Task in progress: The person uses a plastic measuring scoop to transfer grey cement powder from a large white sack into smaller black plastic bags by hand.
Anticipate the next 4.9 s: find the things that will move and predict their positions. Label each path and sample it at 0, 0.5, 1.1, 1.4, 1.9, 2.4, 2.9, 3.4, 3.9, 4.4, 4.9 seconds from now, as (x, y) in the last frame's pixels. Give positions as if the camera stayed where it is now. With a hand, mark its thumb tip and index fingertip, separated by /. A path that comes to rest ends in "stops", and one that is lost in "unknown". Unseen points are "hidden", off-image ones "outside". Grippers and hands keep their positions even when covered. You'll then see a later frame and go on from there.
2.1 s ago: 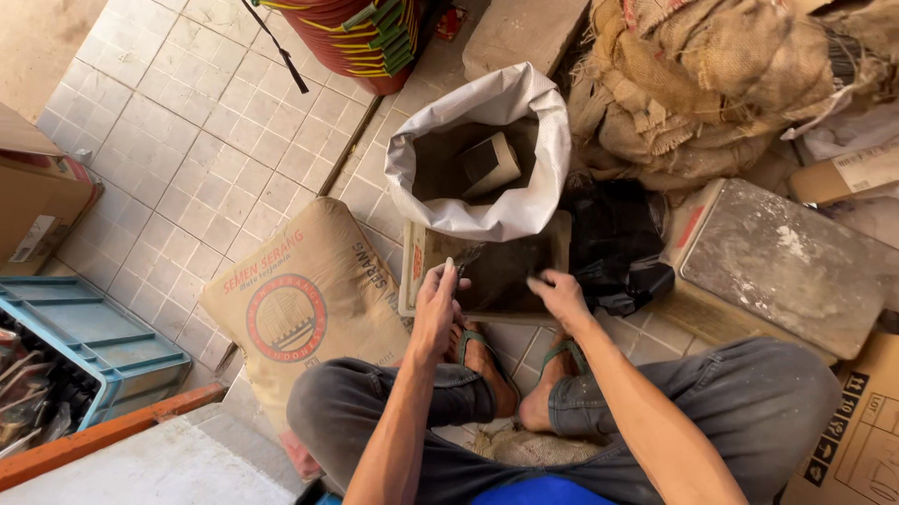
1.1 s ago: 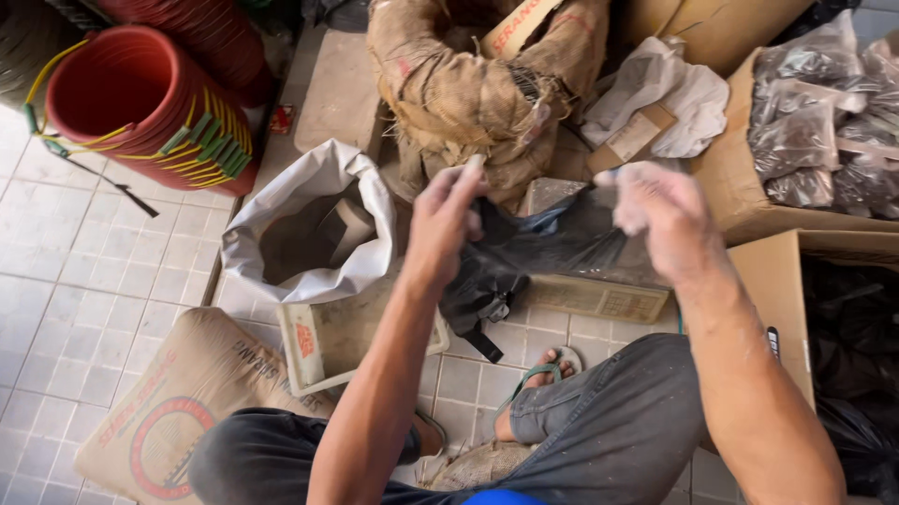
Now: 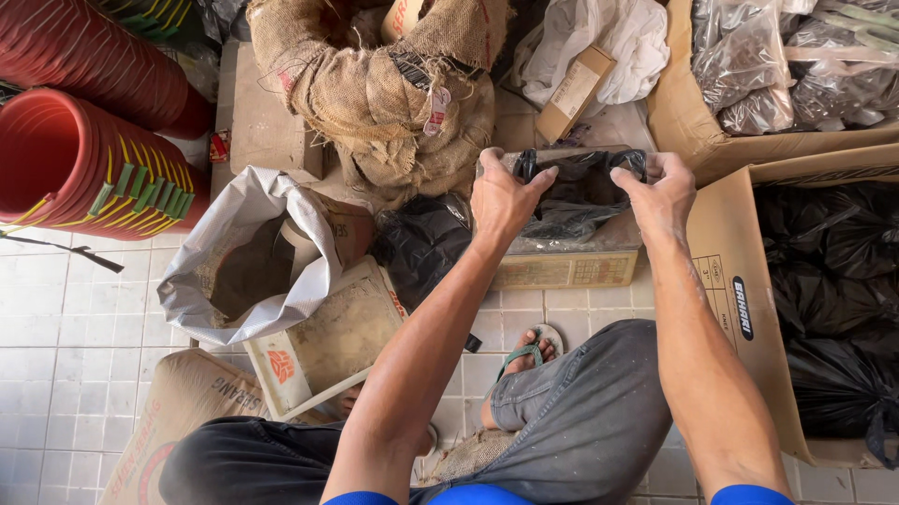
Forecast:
black plastic bag: (576, 196) (543, 214) (291, 374) (281, 357) (302, 346) (302, 346) (302, 346) (302, 346) (302, 346) (271, 366) (284, 361)
white plastic scoop: (298, 245) (298, 245) (298, 245) (298, 245) (298, 245) (296, 241) (286, 259) (268, 272) (298, 258) (350, 310) (335, 310)
left hand: (553, 179)/(501, 163) (495, 180)/(501, 199) (184, 367)/(213, 371) (200, 378)/(225, 387) (235, 344)/(249, 362) (237, 336)/(260, 346) (228, 338)/(254, 351) (226, 334)/(251, 348) (226, 340)/(246, 350) (201, 363)/(238, 355) (213, 360)/(249, 348)
right hand: (616, 175)/(641, 169) (580, 180)/(583, 192) (316, 305)/(321, 318) (319, 314)/(320, 319) (279, 284)/(291, 269) (270, 251)/(283, 234) (262, 271)/(271, 255) (248, 274)/(256, 267) (293, 261)/(307, 252) (343, 322)/(361, 312) (317, 360)/(320, 350)

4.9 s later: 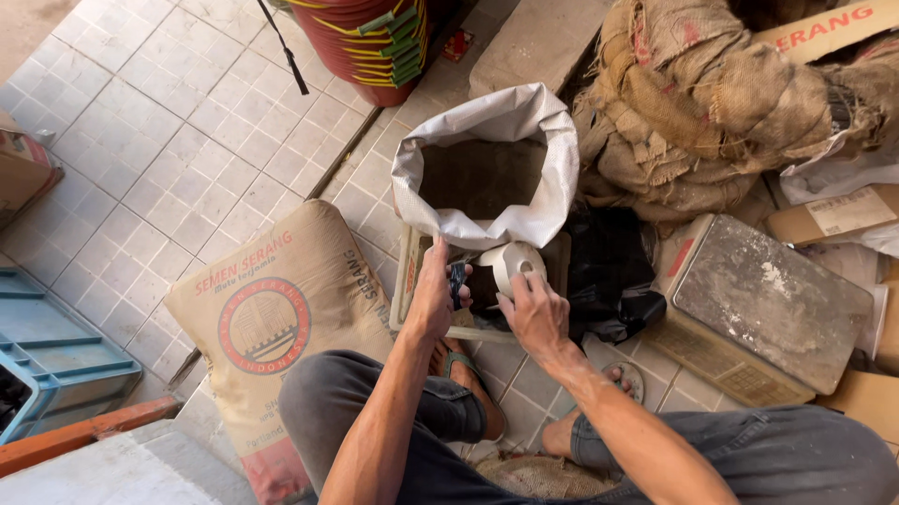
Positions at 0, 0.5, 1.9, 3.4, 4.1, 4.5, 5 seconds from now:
black plastic bag: (478, 288) (488, 285) (494, 290) (510, 284) (491, 286) (487, 289) (487, 299)
white plastic scoop: (514, 267) (551, 285) (486, 190) stops
left hand: (441, 248)/(449, 254) (447, 248)/(460, 261) (458, 285)/(454, 295) (536, 300)/(508, 324) (499, 309)/(497, 311) (498, 294)/(497, 293) (455, 264)/(451, 259)
right hand: (503, 307)/(519, 301) (568, 315)/(596, 318) (535, 289)/(535, 301) (530, 283)/(525, 296) (503, 298)/(499, 307) (500, 303)/(505, 304) (521, 335)/(536, 341)

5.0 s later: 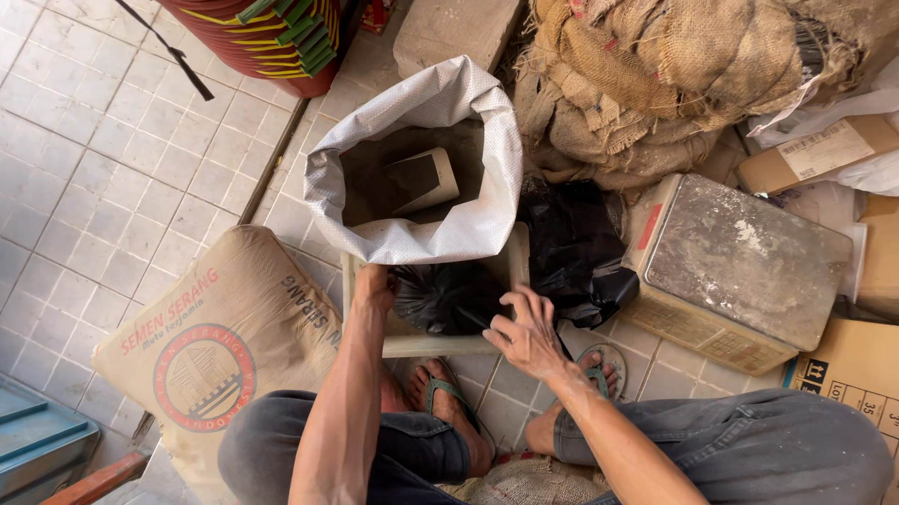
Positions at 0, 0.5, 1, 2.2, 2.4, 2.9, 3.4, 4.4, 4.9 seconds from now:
black plastic bag: (447, 297) (450, 300) (435, 293) (437, 295) (439, 298) (442, 295) (468, 285) outside outside
left hand: (405, 265)/(401, 259) (414, 269)/(406, 257) (450, 306)/(459, 287) (440, 299)/(435, 309) (399, 292)/(386, 305) (432, 277)/(432, 289) (463, 297)/(455, 311) (499, 225)/(482, 245) (497, 236)/(472, 246)
right hand: (483, 337)/(502, 339) (493, 352)/(512, 359) (448, 311)/(452, 308) (450, 295)/(450, 301) (485, 287)/(483, 287) (460, 294)/(460, 285) (442, 308)/(446, 279) outside outside

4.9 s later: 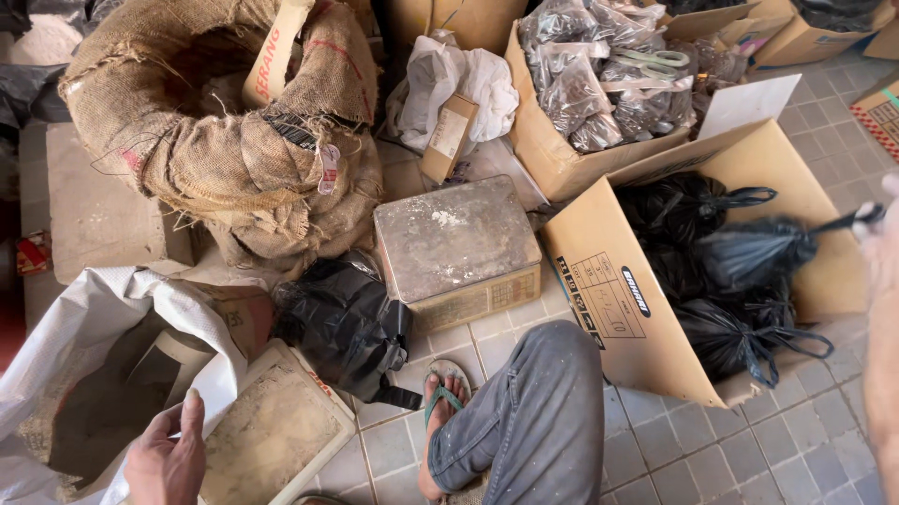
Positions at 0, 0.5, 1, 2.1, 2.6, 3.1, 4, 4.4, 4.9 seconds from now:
black plastic bag: hidden hidden hidden (324, 355) (250, 421) (213, 483) outside outside outside
left hand: (196, 403)/(196, 420) (256, 384)/(254, 393) (287, 398)/(272, 397) (325, 376)/(320, 364) (202, 481)/(212, 475) outside outside outside outside

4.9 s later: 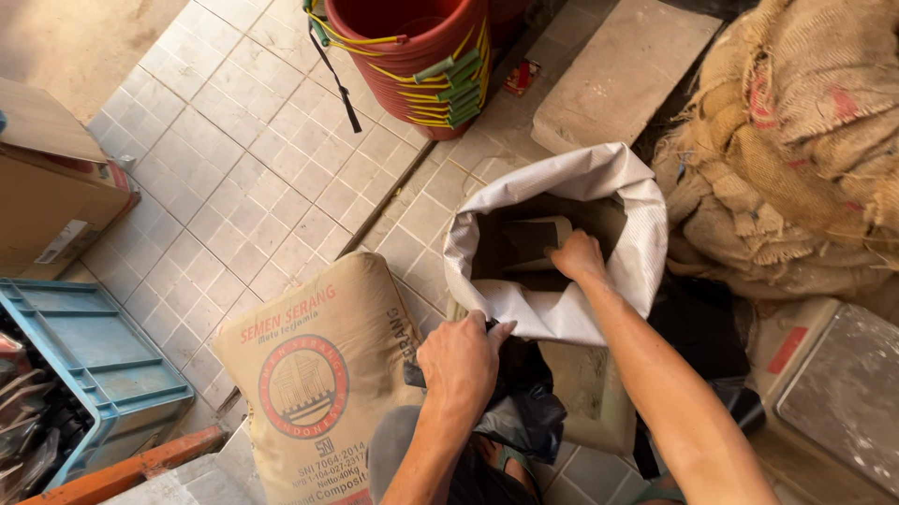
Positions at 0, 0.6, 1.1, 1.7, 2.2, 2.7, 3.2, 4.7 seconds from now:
white plastic scoop: (534, 243) (582, 219) (606, 223) (507, 225) (504, 231) (559, 237) (536, 250) (501, 260)
black plastic bag: (513, 397) (474, 365) (484, 341) (481, 344) (484, 350) (481, 348) (444, 338) (467, 356)
left hand: (511, 331)/(479, 348) (466, 254)/(452, 270) (464, 242)/(460, 260) (459, 246)/(454, 266) (459, 246)/(454, 267) (465, 248)/(457, 266) (428, 239)/(425, 247) (461, 251)/(467, 261)
right hand: (544, 253)/(573, 243) (569, 255)/(586, 254) (578, 252)/(598, 249) (510, 252)/(514, 242) (523, 251)/(517, 258) (563, 246)/(586, 221) (549, 253)/(575, 242) (512, 262)/(525, 256)

